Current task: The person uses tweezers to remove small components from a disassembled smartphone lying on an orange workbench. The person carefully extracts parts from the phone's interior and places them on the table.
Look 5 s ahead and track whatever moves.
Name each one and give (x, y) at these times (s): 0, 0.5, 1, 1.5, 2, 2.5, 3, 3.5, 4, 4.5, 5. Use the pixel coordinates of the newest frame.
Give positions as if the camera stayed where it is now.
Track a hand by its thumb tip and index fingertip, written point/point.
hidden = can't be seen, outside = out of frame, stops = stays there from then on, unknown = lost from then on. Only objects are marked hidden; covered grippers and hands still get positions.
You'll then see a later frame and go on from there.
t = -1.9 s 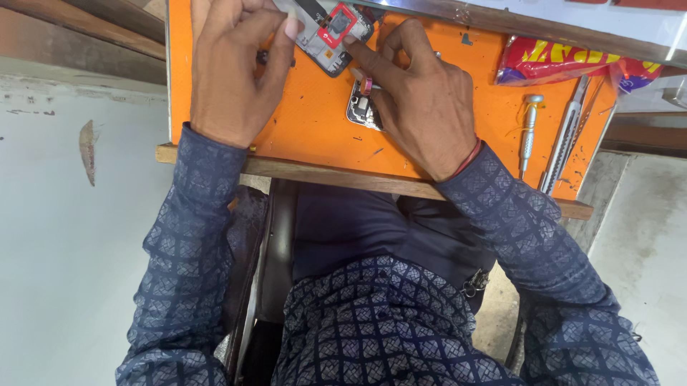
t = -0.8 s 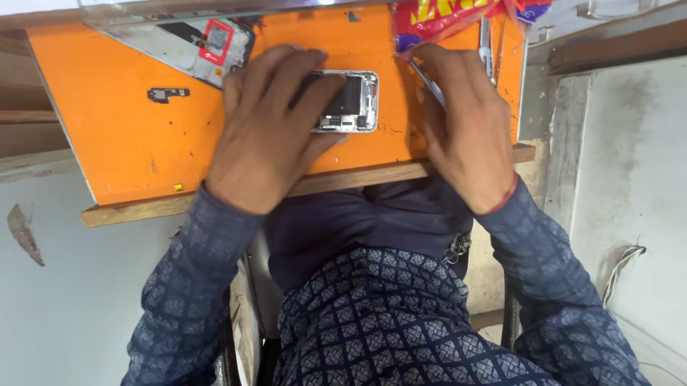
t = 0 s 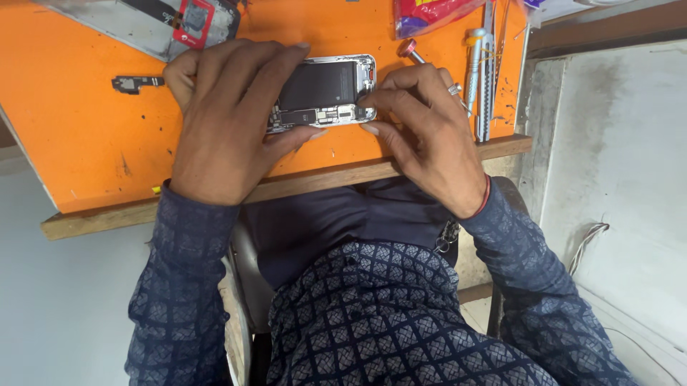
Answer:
left hand: (316, 139)/(295, 56) (317, 138)/(298, 56) (313, 139)/(296, 59) (343, 143)/(347, 109) (341, 135)/(341, 118) (339, 122)/(338, 115) (192, 115)/(198, 109) (96, 115)/(91, 115) (114, 58)/(94, 66) (117, 61)/(101, 66) (302, 116)/(294, 98)
right hand: (370, 129)/(369, 100) (371, 128)/(373, 100) (370, 127)/(371, 103) (369, 126)/(372, 106) (366, 128)/(369, 104) (368, 130)/(369, 104) (360, 137)/(367, 97) (358, 121)/(367, 103) (354, 122)/(361, 103) (367, 118)/(369, 105) (387, 97)/(387, 89)

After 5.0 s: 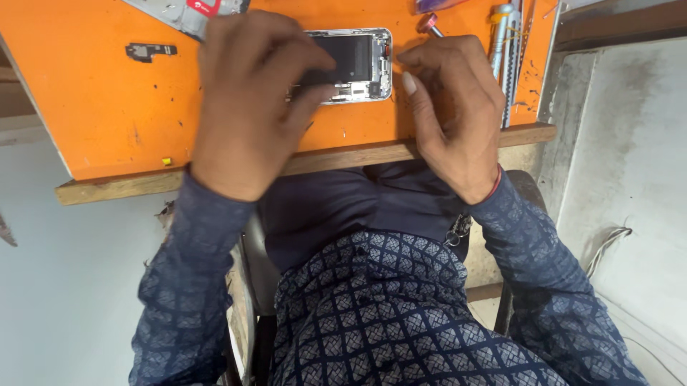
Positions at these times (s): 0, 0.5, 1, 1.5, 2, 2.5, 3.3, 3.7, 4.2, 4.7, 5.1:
opened white smartphone with black battery: (324, 66) (331, 64) (337, 65) (339, 62) (336, 61) (335, 56) (332, 55) (331, 59) (332, 63) stops
metal tweezers: (524, 45) (524, 45) (524, 45) (524, 45) (537, 19) (544, 5) (539, 6) (542, 5) (535, 27) (654, 28) (485, 91)
left hand: (324, 94)/(317, 73) (354, 106)/(342, 42) (362, 95)/(342, 29) (362, 94)/(342, 20) (362, 94)/(336, 23) (362, 89)/(337, 9) (361, 90)/(336, 9) (361, 89)/(336, 10) (359, 100)/(339, 18) (358, 102)/(330, 22) (361, 103)/(328, 22)
right hand: (413, 78)/(414, 69) (411, 78)/(409, 63) (569, 46)/(566, 25) (548, 43)/(559, 30) (546, 40)/(556, 38) (543, 33)/(562, 16) (542, 33)/(556, 25) (542, 14)/(561, 22) (543, 59)/(558, 50) (606, 63)/(618, 52) (469, 89)/(474, 83)

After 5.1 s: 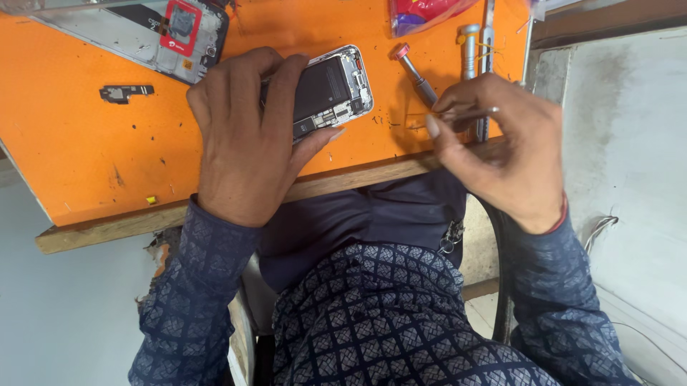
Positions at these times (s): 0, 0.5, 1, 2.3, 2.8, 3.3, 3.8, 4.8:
metal tweezers: (456, 116) (432, 145) (423, 143) (422, 142) (423, 142) (416, 153) (424, 141) (421, 143)
right hand: (439, 118)/(444, 111) (415, 143)/(409, 120) (403, 140)/(398, 118) (402, 138)/(398, 117) (405, 139)/(399, 121) (394, 146)/(389, 131) (403, 136)/(401, 118) (404, 138)/(399, 119)

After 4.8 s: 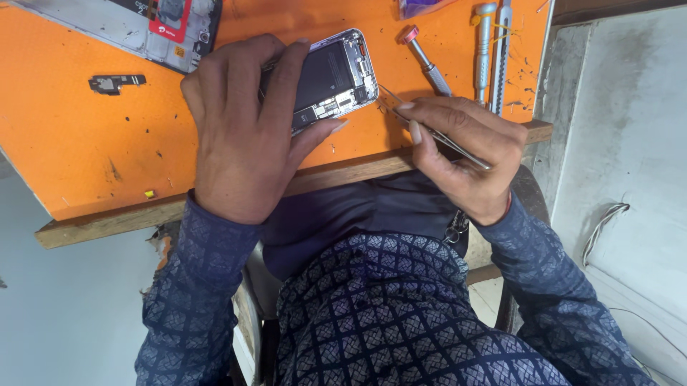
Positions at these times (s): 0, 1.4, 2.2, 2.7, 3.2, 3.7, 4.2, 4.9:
metal tweezers: (434, 132) (430, 138) (414, 154) (417, 152) (416, 145) (404, 156) (402, 154) (397, 156)
left hand: (337, 129)/(302, 46) (338, 131)/(303, 46) (335, 127)/(302, 54) (339, 132)/(302, 57) (342, 132)/(299, 63) (344, 128)/(304, 57) stops
right hand: (416, 127)/(411, 106) (407, 136)/(405, 115) (395, 150)/(394, 132) (391, 143)/(392, 118) (390, 138)/(393, 115) (385, 146)/(382, 127) (386, 148)/(383, 129) (380, 149)/(382, 127)

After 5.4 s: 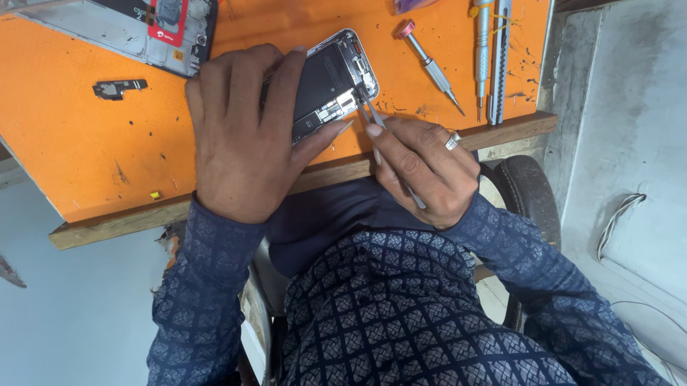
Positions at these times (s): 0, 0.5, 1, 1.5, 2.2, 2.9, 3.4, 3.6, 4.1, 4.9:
opened white smartphone with black battery: (313, 90) (306, 91) (297, 90) stops
metal tweezers: (393, 153) (413, 151) (414, 139) (415, 140) (432, 134) (430, 131) (432, 132) (431, 131) (424, 128) (419, 131)
small square black phone component: (361, 93) (355, 93) (355, 96) (354, 99) hidden hidden (344, 76) (288, 64) (26, 41) hidden
left hand: (341, 123)/(298, 57) (337, 134)/(318, 70) (356, 127)/(340, 92) (358, 115)/(343, 92) (358, 105)/(350, 95) (356, 100)/(349, 73) (341, 84)/(321, 69) (279, 73)/(259, 63) (22, 54)/outside (66, 37)/(35, 31)
right hand: (378, 144)/(376, 125) (395, 144)/(402, 121) (394, 136)/(401, 116) (394, 136)/(402, 115) (415, 129)/(421, 112) (416, 125)/(420, 105) (417, 124)/(423, 108) (415, 124)/(421, 109) (408, 122)/(413, 107) (402, 127)/(408, 105)

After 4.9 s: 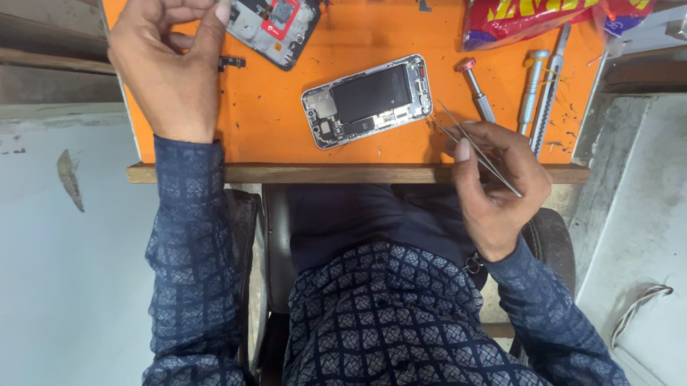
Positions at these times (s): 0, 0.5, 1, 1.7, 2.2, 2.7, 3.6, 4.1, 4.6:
opened white smartphone with black battery: (367, 102) (367, 102) (367, 102) (374, 112) (385, 105) (383, 104) (429, 86) (434, 97) (435, 97)
metal tweezers: (479, 152) (484, 152) (501, 148) (504, 146) (508, 151) (524, 145) (653, 136) (607, 156) (632, 154)
left hand: (220, 10)/outside (214, 21)/(205, 8) (356, 122)/(329, 69) (362, 145)/(374, 67) (368, 140)/(390, 64) (386, 137)/(390, 55) (449, 118)/(430, 31) (458, 118)/(426, 42) (457, 118)/(426, 41)
right hand: (464, 145)/(474, 128) (472, 144)/(479, 129) (491, 134)/(487, 123) (495, 128)/(487, 115) (484, 131)/(490, 119) (494, 132)/(512, 114) (585, 117)/(603, 109) (569, 120)/(601, 112) (578, 120)/(603, 104)

